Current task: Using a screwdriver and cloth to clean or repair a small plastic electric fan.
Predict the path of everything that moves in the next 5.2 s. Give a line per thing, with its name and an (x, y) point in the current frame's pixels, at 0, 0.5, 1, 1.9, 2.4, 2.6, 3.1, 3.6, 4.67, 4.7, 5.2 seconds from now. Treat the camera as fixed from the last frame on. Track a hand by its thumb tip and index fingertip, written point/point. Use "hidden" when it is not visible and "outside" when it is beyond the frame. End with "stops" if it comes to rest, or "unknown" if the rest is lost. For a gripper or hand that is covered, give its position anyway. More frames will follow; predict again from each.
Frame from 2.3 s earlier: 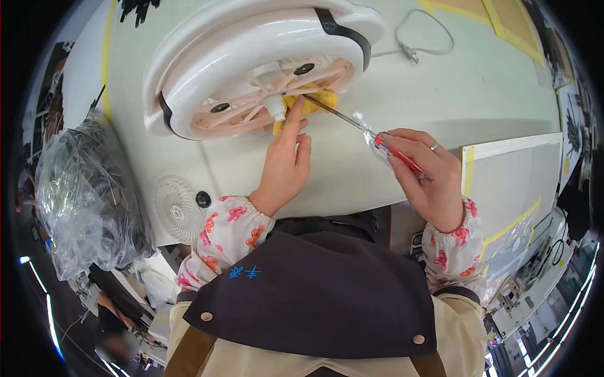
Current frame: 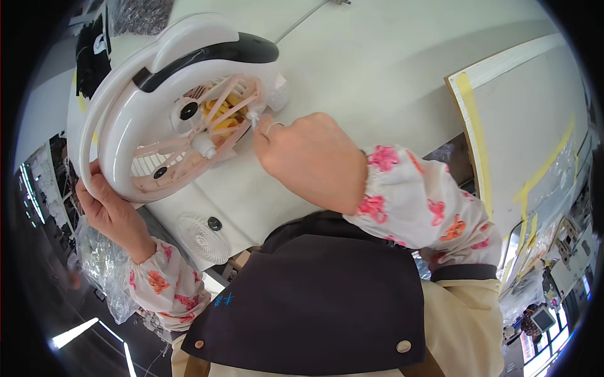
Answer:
red-handled screwdriver: (255, 121) (244, 126) (262, 130) (286, 127) (278, 121) (268, 128) (262, 120) (321, 140) (264, 144) (262, 142) (261, 150)
yellow cloth: (223, 113) (217, 111) (223, 116) (211, 140) (216, 138) (218, 138) (212, 142) (203, 149) (209, 142) (208, 143) (198, 149)
left hand: (90, 176)/(99, 163) (95, 176)/(102, 163) (93, 178)/(101, 164) (98, 170)/(102, 154) (118, 169)/(114, 165) (124, 166)/(120, 166) (121, 162)/(118, 160) (107, 160)/(111, 152) (95, 161)/(103, 149) stops
right hand: (284, 160)/(275, 147) (276, 156)/(266, 143) (295, 148)/(280, 137) (300, 131)/(283, 116) (293, 127)/(281, 117) (283, 131)/(272, 116) (278, 127)/(266, 117) (355, 156)/(343, 138) (290, 158)/(273, 146) (284, 155)/(267, 142) (286, 153)/(268, 142)

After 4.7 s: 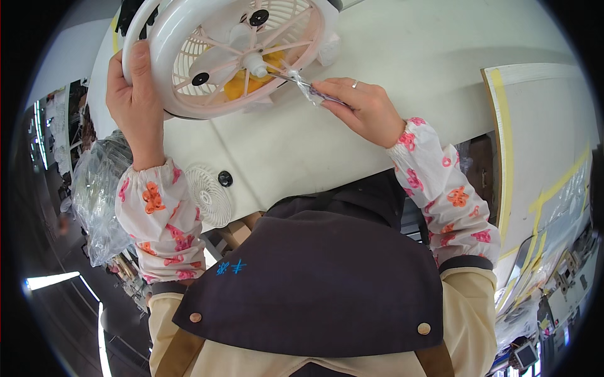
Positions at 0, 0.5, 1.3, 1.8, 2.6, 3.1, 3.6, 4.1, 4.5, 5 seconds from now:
white and pink plastic fan: (236, 47) (237, 48) (238, 46) (232, 32) (236, 38) (235, 36) (240, 37) (240, 33) (246, 38) (246, 46)
red-handled screwdriver: (308, 88) (303, 98) (322, 88) (304, 74) (355, 85) (262, 100) (263, 106) (268, 110) (276, 100) (296, 97)
yellow cloth: (253, 75) (239, 82) (255, 73) (240, 76) (234, 73) (241, 65) (237, 58) (244, 51) (242, 61) (240, 72)
left hand: (140, 45)/(146, 46) (136, 50)/(146, 49) (134, 53)/(146, 51) (143, 52)/(147, 49) (136, 65)/(145, 55) (136, 66)/(144, 59) (130, 72)/(138, 60) (133, 70)/(140, 60) (127, 72)/(137, 60) (121, 74)/(133, 62)
right hand: (325, 107)/(313, 89) (326, 107)/(312, 90) (359, 105)/(343, 88) (333, 82)/(321, 71) (386, 100)/(374, 81) (303, 130)/(294, 110) (273, 121)/(265, 102) (263, 125)/(256, 112) (277, 115)/(270, 105) (319, 84)/(300, 89)

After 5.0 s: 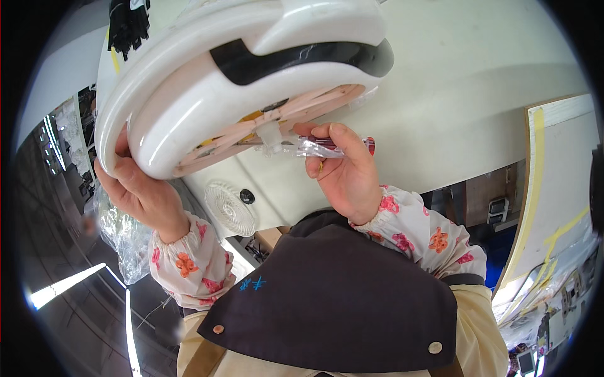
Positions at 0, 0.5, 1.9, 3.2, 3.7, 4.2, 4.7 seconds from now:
white and pink plastic fan: (245, 85) (243, 85) (247, 85) (253, 91) (264, 101) (256, 100) (252, 98)
red-handled screwdriver: (311, 146) (334, 173) (302, 157) (381, 147) (367, 168) (368, 180) (342, 202)
left hand: (110, 163)/(120, 132) (119, 158)/(124, 132) (113, 161)/(120, 131) (136, 176)/(137, 143) (139, 177)/(133, 153) (146, 172)/(134, 154) (138, 178)/(132, 149)
right hand: (337, 128)/(315, 134) (357, 171)/(339, 167) (320, 148)/(304, 149) (345, 138)/(327, 138) (348, 159)/(335, 159) (329, 169)/(321, 162) (329, 198)/(326, 186)

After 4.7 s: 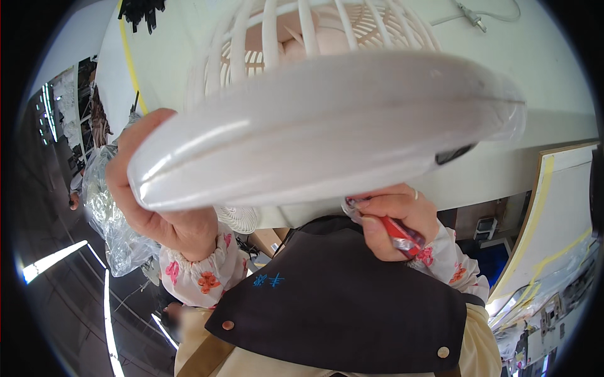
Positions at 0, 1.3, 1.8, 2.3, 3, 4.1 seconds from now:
white and pink plastic fan: (321, 104) (301, 159) (309, 155) (338, 156) (328, 134) (361, 158)
red-handled screwdriver: (382, 223) (378, 285) (413, 246) (394, 274) (404, 232) (396, 176)
yellow cloth: hidden (295, 173) (307, 154) (328, 169) (336, 150) (389, 110)
left hand: (162, 185)/(147, 138) (209, 132)/(197, 98) (228, 118)/(207, 79) (219, 133)/(205, 92) (223, 115)/(205, 83) (258, 179)/(240, 112)
right hand: (368, 217)/(370, 207) (382, 311)/(381, 315) (433, 276)/(429, 265) (388, 287)/(387, 296) (392, 238)/(394, 243) (371, 197)/(372, 196)

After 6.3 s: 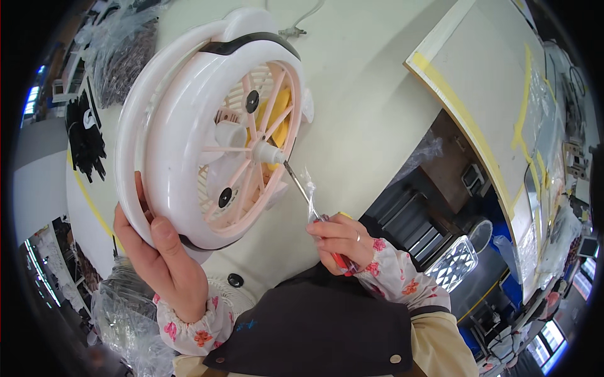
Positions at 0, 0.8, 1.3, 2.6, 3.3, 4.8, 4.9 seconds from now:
white and pink plastic fan: (217, 132) (213, 129) (211, 128) (208, 124) (211, 120) (214, 118) (215, 117)
red-handled screwdriver: (318, 217) (310, 183) (309, 178) (288, 170) (292, 149) (316, 170) (309, 170)
yellow cloth: (276, 121) (271, 107) (273, 109) (270, 99) (265, 95) (267, 121) (268, 121)
left hand: (148, 222)/(132, 182) (184, 238)/(147, 192) (182, 235)/(136, 194) (181, 227)/(134, 186) (171, 218)/(131, 177) (112, 163)/(107, 142) (112, 162)/(106, 140)
right hand: (317, 243)/(325, 243) (299, 208)/(314, 198) (308, 207)/(322, 194) (290, 189)/(288, 172) (294, 178)/(292, 161) (314, 203)/(316, 198) (310, 201)/(316, 192)

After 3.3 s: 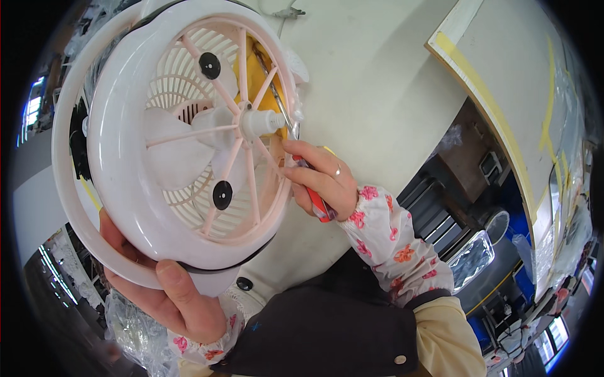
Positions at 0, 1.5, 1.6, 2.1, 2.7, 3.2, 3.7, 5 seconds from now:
white and pink plastic fan: (184, 137) (192, 129) (194, 127) (192, 129) (193, 127) (194, 125) (190, 125) (212, 227)
red-handled screwdriver: (295, 151) (323, 177) (315, 178) (336, 180) (315, 201) (311, 183) (301, 178) (473, 190)
yellow cloth: (259, 90) (261, 123) (262, 122) (260, 121) (260, 120) (259, 124) (258, 125) (194, 193)
left hand: (150, 265)/(106, 217) (87, 201)/(82, 175) (86, 202)/(81, 174) (86, 205)/(82, 175) (81, 209)/(74, 180) (81, 209)/(75, 180) (76, 213)/(72, 183) (188, 348)/(136, 268)
right hand: (299, 183)/(295, 167) (323, 214)/(324, 211) (318, 211)/(324, 205) (338, 198)/(339, 193) (323, 222)/(322, 215) (317, 199)/(315, 189) (311, 199)/(305, 184) (583, 165)/(559, 179)

